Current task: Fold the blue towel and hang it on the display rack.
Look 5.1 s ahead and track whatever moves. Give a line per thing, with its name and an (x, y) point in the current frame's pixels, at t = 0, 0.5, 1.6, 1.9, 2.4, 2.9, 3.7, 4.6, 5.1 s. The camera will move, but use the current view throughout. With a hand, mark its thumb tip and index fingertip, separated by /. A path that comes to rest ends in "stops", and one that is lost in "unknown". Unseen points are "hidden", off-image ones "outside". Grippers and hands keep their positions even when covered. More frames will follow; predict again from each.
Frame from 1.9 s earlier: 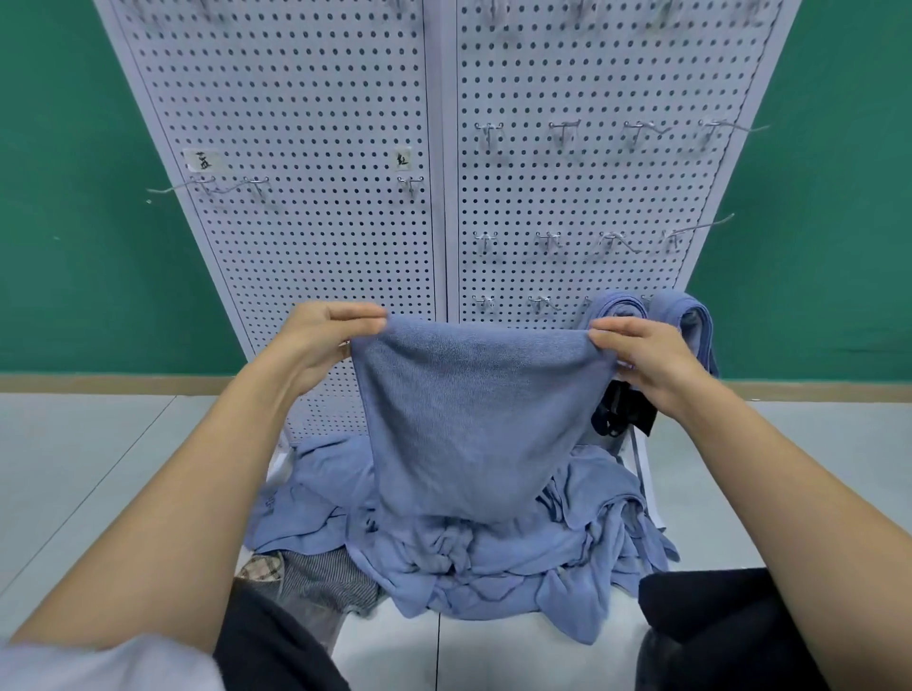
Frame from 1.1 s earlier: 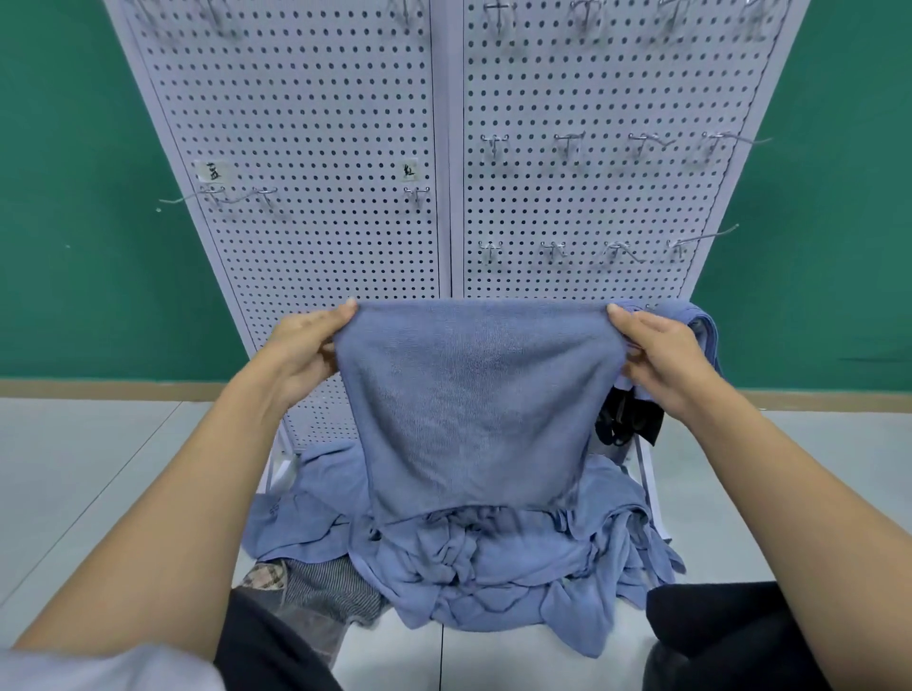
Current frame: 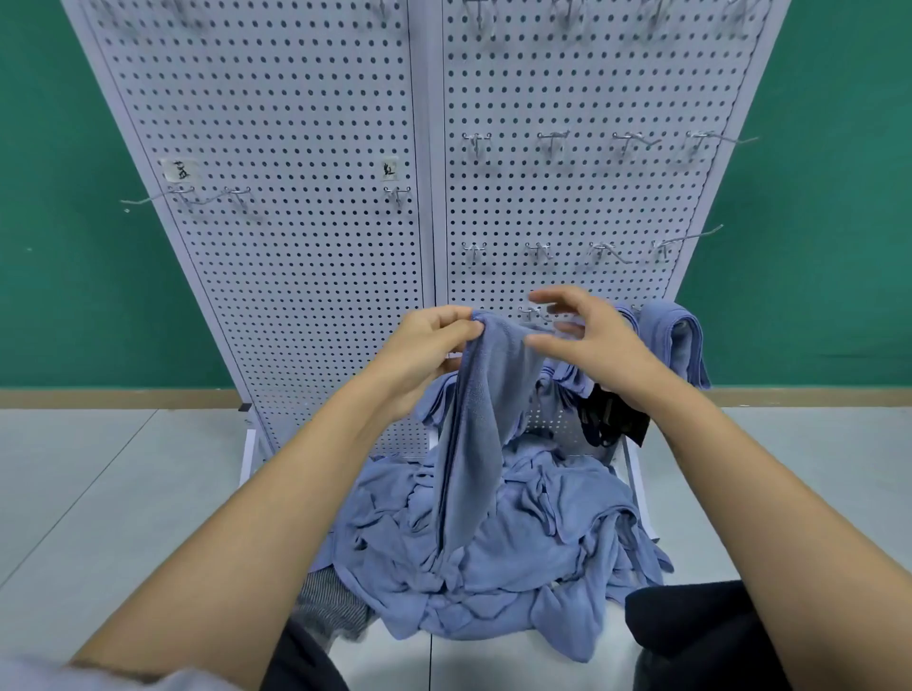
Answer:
blue towel: (477, 420) (521, 446) (516, 255) (547, 322) (453, 397) (440, 364) (483, 354) (549, 331) (540, 370)
left hand: (479, 326)/(495, 327) (487, 337)/(480, 336) (435, 373)/(453, 397) (460, 419)/(476, 430) (341, 382)/(349, 386) (273, 349)/(286, 340) (358, 416)/(371, 395) (496, 331)/(502, 309) (534, 355)/(542, 347)
right hand: (523, 339)/(523, 302) (500, 351)/(518, 346) (570, 75)/(560, 106) (610, 153)/(581, 176) (587, 349)/(574, 361) (592, 352)/(577, 342) (607, 261)/(600, 239) (639, 310)/(644, 298) (572, 359)/(566, 325)

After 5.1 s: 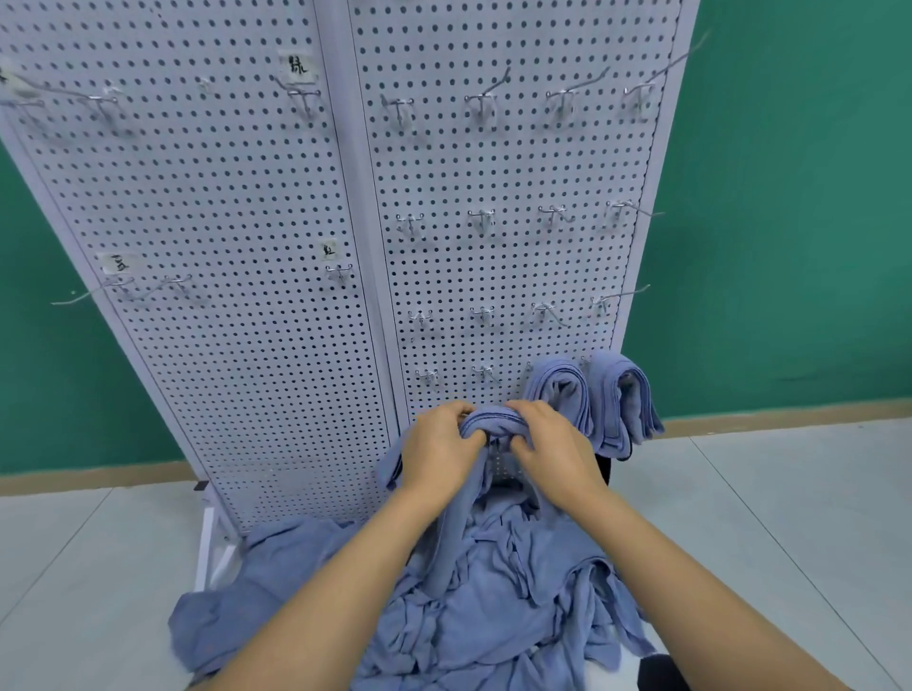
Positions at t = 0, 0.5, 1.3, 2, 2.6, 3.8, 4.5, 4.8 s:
blue towel: (492, 435) (500, 363) (489, 394) (485, 404) stops
blue towel: hidden hidden hidden hidden (515, 561) (419, 516) (429, 522) (407, 517)
left hand: (477, 429)/(485, 420) (474, 364)/(488, 349) (473, 428)/(475, 413) (484, 555)/(480, 551) (500, 559)/(495, 559) (412, 352)/(428, 356) (405, 451)/(400, 459) (364, 436)/(355, 458)
right hand: (515, 429)/(509, 393) (528, 361)/(513, 343) (514, 425)/(521, 429) (534, 558)/(534, 555) (534, 558)/(534, 558) (435, 441)/(439, 399) (437, 418)/(423, 417) (449, 420)/(428, 436)

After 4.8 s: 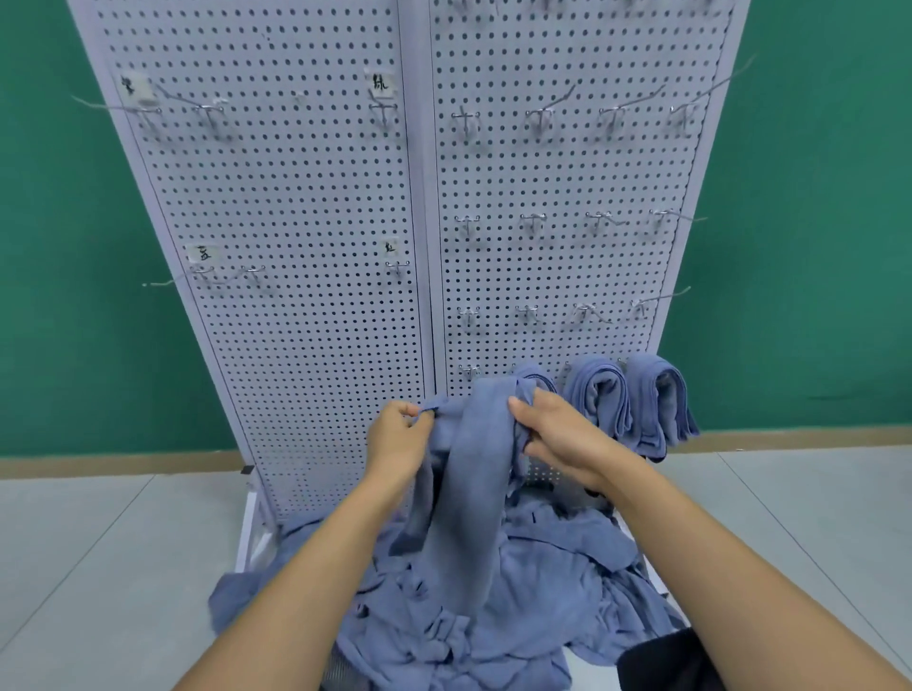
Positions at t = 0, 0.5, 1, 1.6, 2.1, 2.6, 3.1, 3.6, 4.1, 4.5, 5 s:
blue towel: (467, 484) (481, 496) (473, 495) (483, 530) (472, 505) (463, 472) (476, 501) (475, 502) (495, 507) (474, 488) (517, 412)
left hand: (425, 411)/(419, 429) (368, 404)/(367, 410) (366, 418)/(365, 408) (368, 429)/(365, 431) (362, 463)/(378, 441) (338, 391)/(344, 407) (443, 402)/(447, 406) (454, 403)/(464, 402) (431, 411)/(442, 413) (466, 396)/(477, 395) (450, 424)/(441, 410)
right hand: (507, 397)/(490, 409) (584, 381)/(568, 409) (563, 410)/(551, 409) (578, 404)/(599, 411) (577, 436)/(568, 418) (574, 378)/(597, 397) (481, 403)/(495, 399) (500, 406)/(488, 385) (504, 417)/(520, 422) (490, 428)/(518, 435) (496, 324)/(509, 344)

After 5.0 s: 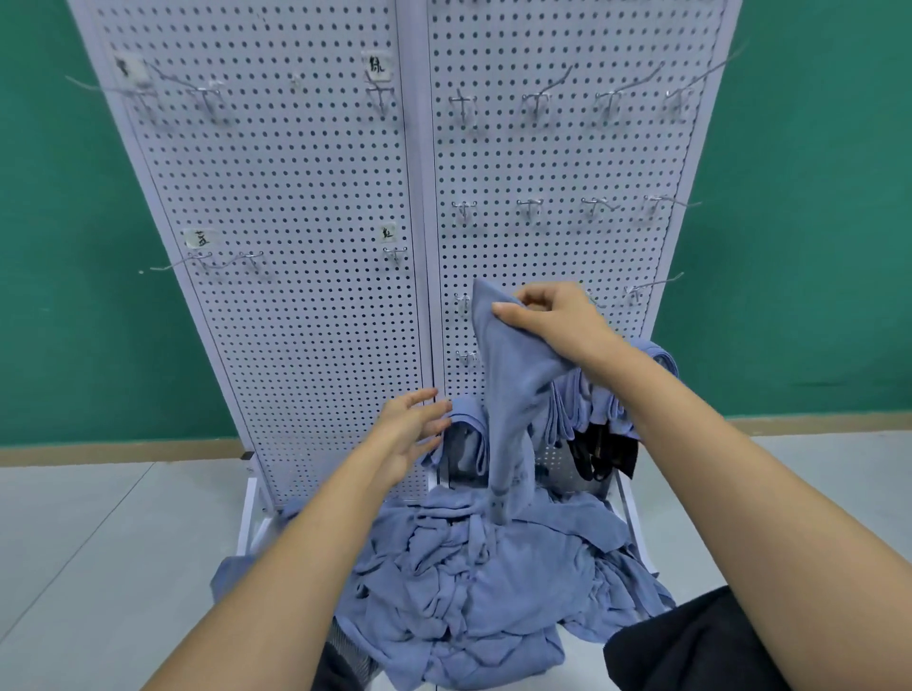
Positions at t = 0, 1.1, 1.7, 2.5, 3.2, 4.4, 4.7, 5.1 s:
blue towel: (513, 392) (448, 437) (450, 398) (482, 388) (503, 363) (470, 400) (468, 397) (467, 408)
left hand: (447, 406)/(439, 393) (342, 416)/(351, 424) (309, 379)/(325, 380) (407, 421)/(409, 409) (452, 376)/(464, 366) (445, 353)/(445, 344) (447, 365)/(451, 354) (451, 393)/(445, 376)
right hand: (493, 306)/(505, 326) (534, 407)/(538, 420) (578, 383)/(560, 384) (548, 324)/(548, 312) (563, 324)/(566, 318) (481, 366)/(476, 361) (485, 371)/(484, 359) (475, 408)/(484, 402)

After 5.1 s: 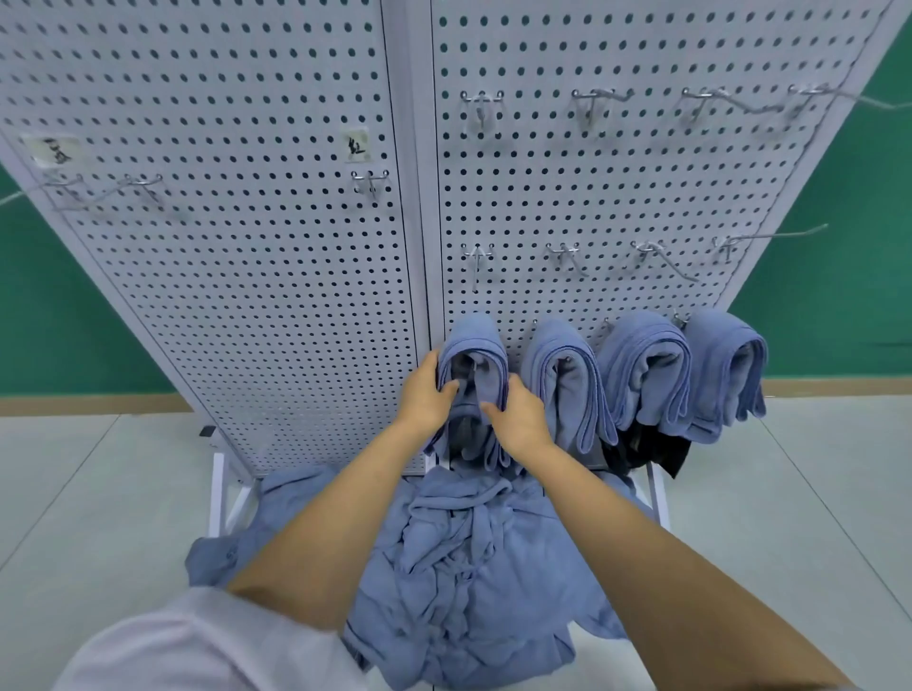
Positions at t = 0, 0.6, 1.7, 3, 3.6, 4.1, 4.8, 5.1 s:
blue towel: (473, 378) (510, 593) stops
blue towel: hidden hidden (496, 541) (514, 507) (556, 546) (513, 583) (489, 526) (498, 550)
left hand: (454, 378)/(447, 353) (458, 546)/(465, 545) (476, 543)/(473, 538) (425, 329)/(471, 345) (526, 472)/(517, 489) (475, 449)/(456, 479) (329, 435)/(340, 462) (325, 419)/(333, 432)
right hand: (485, 399)/(497, 388) (547, 554)/(536, 548) (498, 496)/(503, 498) (511, 549)/(502, 516) (555, 435)/(539, 438) (567, 427)/(533, 448) (678, 397)/(660, 423) (652, 413)/(651, 412)

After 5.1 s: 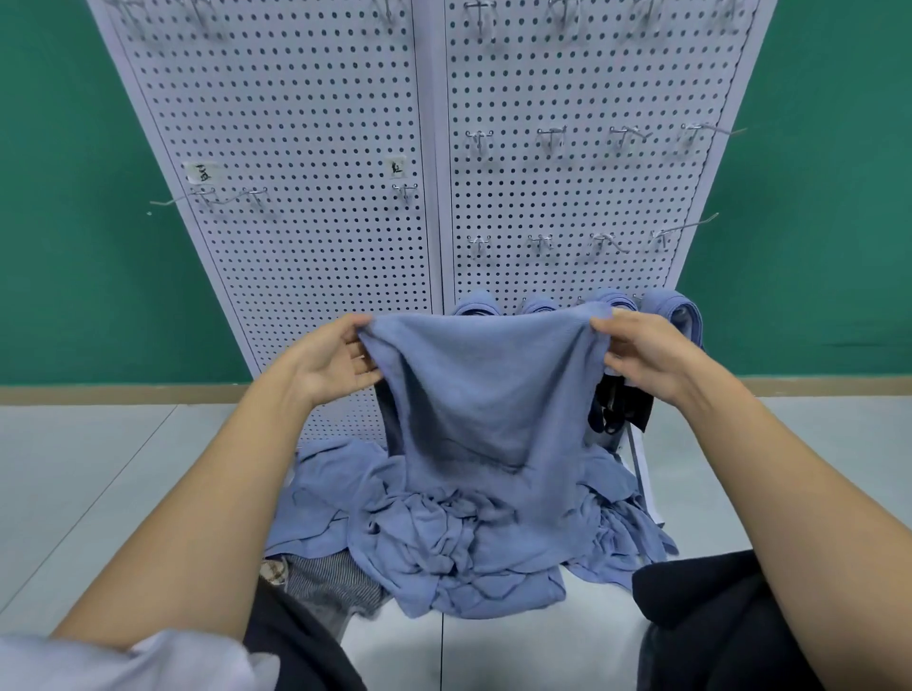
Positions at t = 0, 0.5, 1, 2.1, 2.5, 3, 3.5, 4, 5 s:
blue towel: (487, 413) (478, 426) (483, 417) (486, 422) (492, 412) (519, 418) (525, 407) (557, 413) (467, 360)
left hand: (376, 325)/(381, 330) (362, 344)/(359, 346) (374, 369)/(378, 345) (473, 324)/(475, 324) (482, 324)/(483, 322) (451, 328)/(461, 326) (494, 324)/(501, 323) (484, 348)/(477, 333) (353, 333)/(361, 339)
right hand: (589, 323)/(586, 318) (592, 333)/(604, 325) (596, 359)/(589, 334) (501, 329)/(508, 328) (513, 340)/(496, 323) (528, 329)/(543, 330) (535, 349)/(552, 333) (528, 317)/(542, 339) (570, 324)/(551, 339)

